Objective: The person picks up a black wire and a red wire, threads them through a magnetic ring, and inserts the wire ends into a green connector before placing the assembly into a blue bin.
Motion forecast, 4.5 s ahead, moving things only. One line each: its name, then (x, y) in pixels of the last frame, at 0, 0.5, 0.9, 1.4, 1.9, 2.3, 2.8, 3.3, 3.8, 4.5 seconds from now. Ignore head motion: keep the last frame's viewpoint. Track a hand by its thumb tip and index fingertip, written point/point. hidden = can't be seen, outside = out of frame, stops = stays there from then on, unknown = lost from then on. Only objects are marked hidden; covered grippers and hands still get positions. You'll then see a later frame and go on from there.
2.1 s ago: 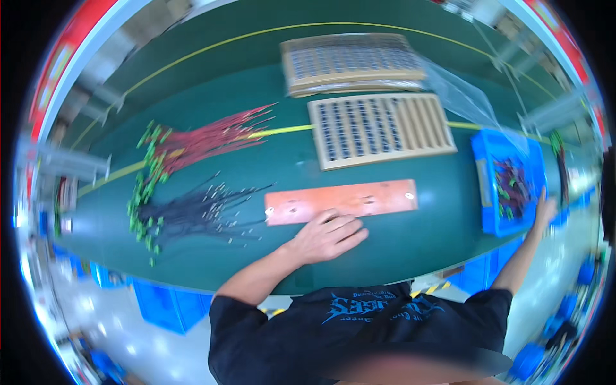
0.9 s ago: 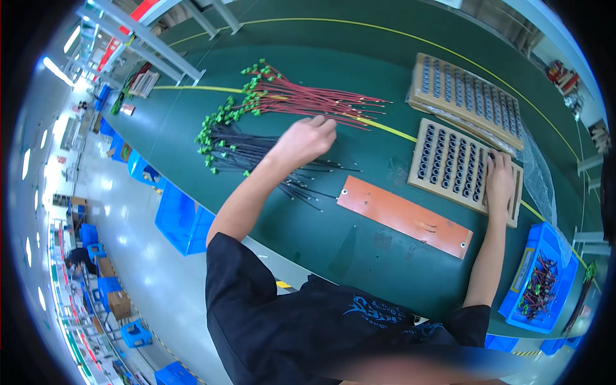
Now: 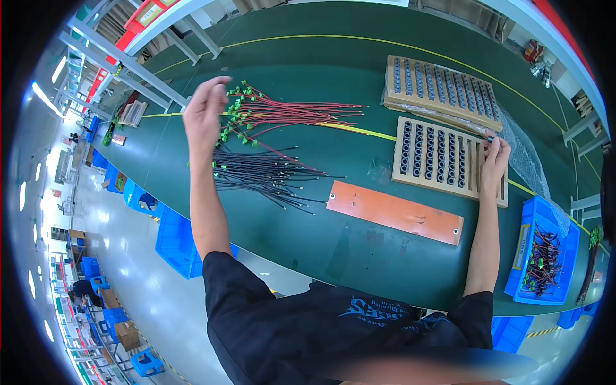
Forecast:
black wire with green connector: (332, 161) (372, 159) (359, 163) (355, 165) (357, 167) (362, 171) (399, 164) (435, 192) (424, 194) (422, 189)
red wire with green connector: (265, 146) (346, 150) (357, 156) (356, 161) (358, 162) (363, 166) (399, 165) (439, 192) (430, 195) (429, 190)
dark gray magnetic ring: (491, 140) (422, 155) (425, 165) (441, 171) (432, 176) (415, 180) (456, 173) (422, 193) (405, 194) (407, 186)
left hand: (227, 89)/(234, 83) (405, 162)/(405, 159) (411, 174)/(407, 171) (410, 179)/(413, 174) (409, 177)/(412, 176) (409, 186)/(422, 148) (389, 169)/(395, 165) (385, 194)/(392, 188) (351, 186)/(359, 176) (354, 173)/(362, 163)
right hand: (493, 139)/(490, 134) (431, 153)/(427, 148) (433, 163)/(429, 156) (445, 172)/(442, 166) (440, 176)/(436, 170) (419, 183)/(420, 167) (458, 178)/(456, 166) (430, 194)/(425, 184) (405, 195)/(400, 188) (407, 187)/(402, 181)

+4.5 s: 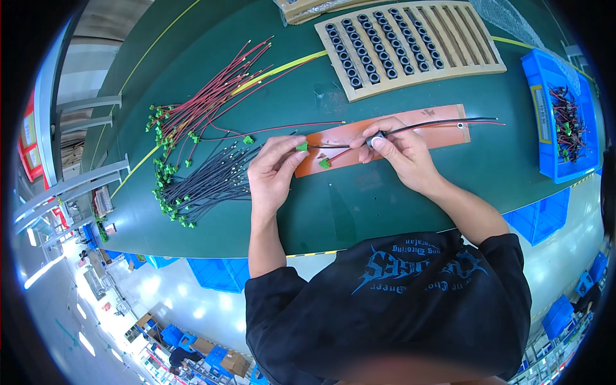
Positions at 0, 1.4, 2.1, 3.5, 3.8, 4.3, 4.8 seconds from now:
black wire with green connector: (398, 130) (412, 129) (407, 127) (318, 135) (331, 114) (360, 126) (314, 106)
red wire with green connector: (408, 129) (416, 135) (411, 134) (311, 132) (332, 124) (365, 129) (314, 114)
dark gray magnetic ring: (375, 139) (375, 138) (370, 137) (353, 148) (351, 148) (350, 157) (352, 142)
left hand: (300, 154)/(300, 138) (324, 168)/(322, 159) (317, 160)/(310, 141) (249, 124)/(250, 99) (287, 121)/(289, 103) (326, 134)/(328, 119) (276, 142)/(275, 130)
right hand: (375, 140)/(365, 134) (370, 141)/(363, 139) (364, 140)/(357, 138) (353, 159)/(348, 148) (351, 158)/(347, 146) (348, 166)/(347, 153) (348, 147)/(347, 136)

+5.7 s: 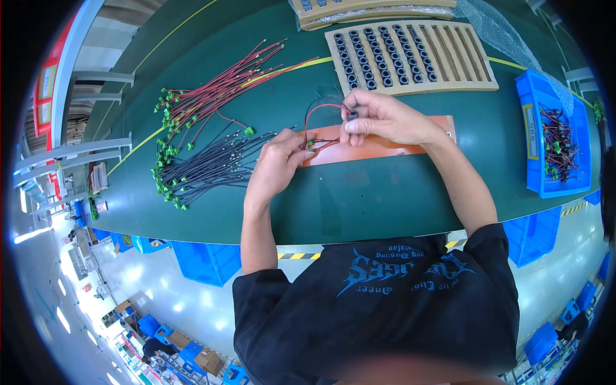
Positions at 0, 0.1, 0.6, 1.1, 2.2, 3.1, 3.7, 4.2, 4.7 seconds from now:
black wire with green connector: (326, 97) (322, 96) (324, 99) (346, 95) (352, 110) (362, 113) (364, 126) (365, 131) (367, 131)
red wire with green connector: (326, 105) (323, 102) (323, 108) (341, 97) (353, 113) (363, 117) (364, 129) (368, 135) (369, 134)
dark gray magnetic ring: (351, 116) (350, 111) (354, 117) (360, 133) (361, 131) (369, 132) (369, 130) (362, 135) (364, 137)
left hand: (307, 152)/(309, 141) (308, 155)/(310, 139) (286, 138)/(285, 126) (288, 76)/(291, 65) (328, 123)/(325, 115) (339, 129)/(337, 122) (348, 142)/(344, 138) (352, 145)/(347, 143) (357, 147)/(352, 143)
right hand: (350, 126)/(343, 120) (351, 117)/(343, 114) (350, 128)/(345, 120) (346, 150)/(336, 138) (354, 137)/(355, 127) (372, 127)/(373, 126) (371, 126)/(376, 126) (369, 132)/(378, 126) (371, 138)/(374, 123)

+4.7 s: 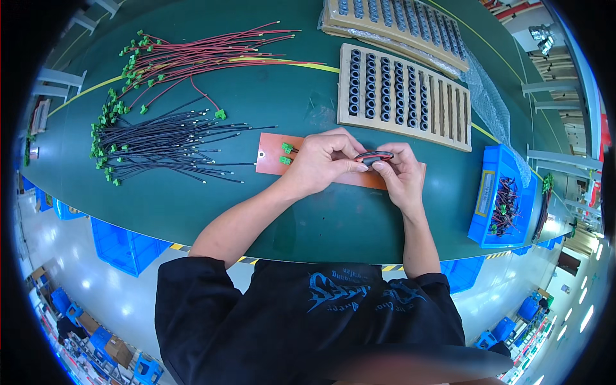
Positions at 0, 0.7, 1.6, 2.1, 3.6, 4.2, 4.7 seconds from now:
black wire with green connector: (375, 154) (364, 162) (393, 162) (394, 164) (390, 164) stops
red wire with green connector: (375, 158) (364, 164) (391, 161) (392, 164) (389, 163) stops
dark gray magnetic ring: (370, 159) (375, 159) (404, 150) stops
left hand: (360, 167)/(356, 161) (366, 165)/(355, 165) (402, 150)/(402, 152) stops
right hand: (374, 162)/(382, 148) (415, 149)/(412, 148) (413, 151)/(411, 152) (420, 145)/(412, 138) (409, 148)/(418, 130) (415, 148)/(424, 128) (412, 148)/(404, 157)

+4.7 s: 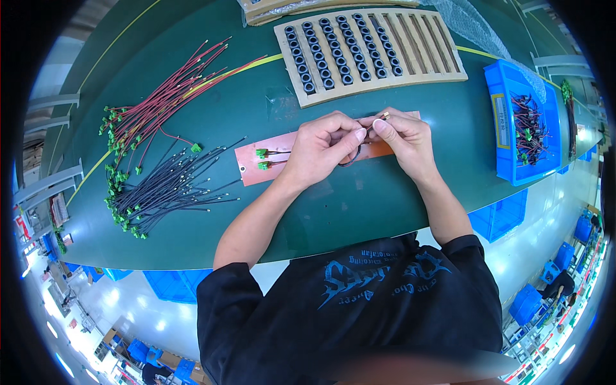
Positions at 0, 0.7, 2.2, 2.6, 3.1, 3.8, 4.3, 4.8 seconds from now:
black wire with green connector: (354, 155) (362, 138) (385, 130) (396, 131) (399, 131) (389, 128) (393, 125) (402, 119)
red wire with green connector: (352, 155) (360, 140) (384, 132) (395, 133) (398, 133) (389, 130) (393, 127) (402, 121)
dark gray magnetic ring: (368, 132) (376, 135) (388, 129) (398, 130) (396, 132) (389, 128) (391, 125) (399, 120)
left hand: (360, 133)/(362, 136) (371, 149)/(368, 130) (376, 133)/(380, 120) (380, 134)/(391, 125) (390, 136)/(399, 120) (392, 136)/(386, 123) (390, 132)/(385, 122) (399, 129)/(395, 117)
right hand: (372, 123)/(371, 134) (397, 125)/(405, 131) (426, 116)/(436, 125) (431, 116)/(441, 126) (435, 119)/(444, 129) (437, 113)/(445, 123) (439, 112)/(447, 120) (444, 108)/(452, 118)

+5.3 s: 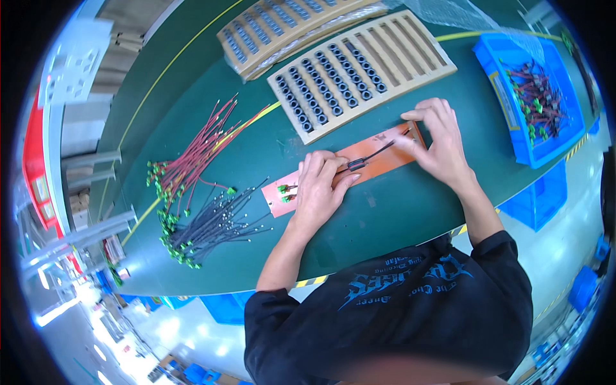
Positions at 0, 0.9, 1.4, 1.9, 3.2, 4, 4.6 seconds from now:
black wire with green connector: (355, 165) (320, 185) (331, 171) (352, 163) (353, 156) (354, 165) (364, 167)
red wire with green connector: (355, 167) (321, 186) (331, 172) (352, 165) (354, 157) (356, 167) (365, 168)
dark gray magnetic ring: (356, 165) (342, 167) (334, 169) (353, 162) (352, 157) (353, 165) (360, 169)
left hand: (351, 175)/(342, 160) (317, 187)/(315, 175) (316, 173)/(316, 158) (356, 171)/(356, 158) (347, 160)/(357, 146) (346, 168)/(356, 157) (356, 164)/(372, 161)
right hand: (394, 136)/(406, 130) (337, 193)/(340, 185) (349, 170)/(350, 158) (397, 146)/(399, 108) (397, 120)/(386, 121) (385, 134)/(372, 137) (404, 130)/(416, 154)

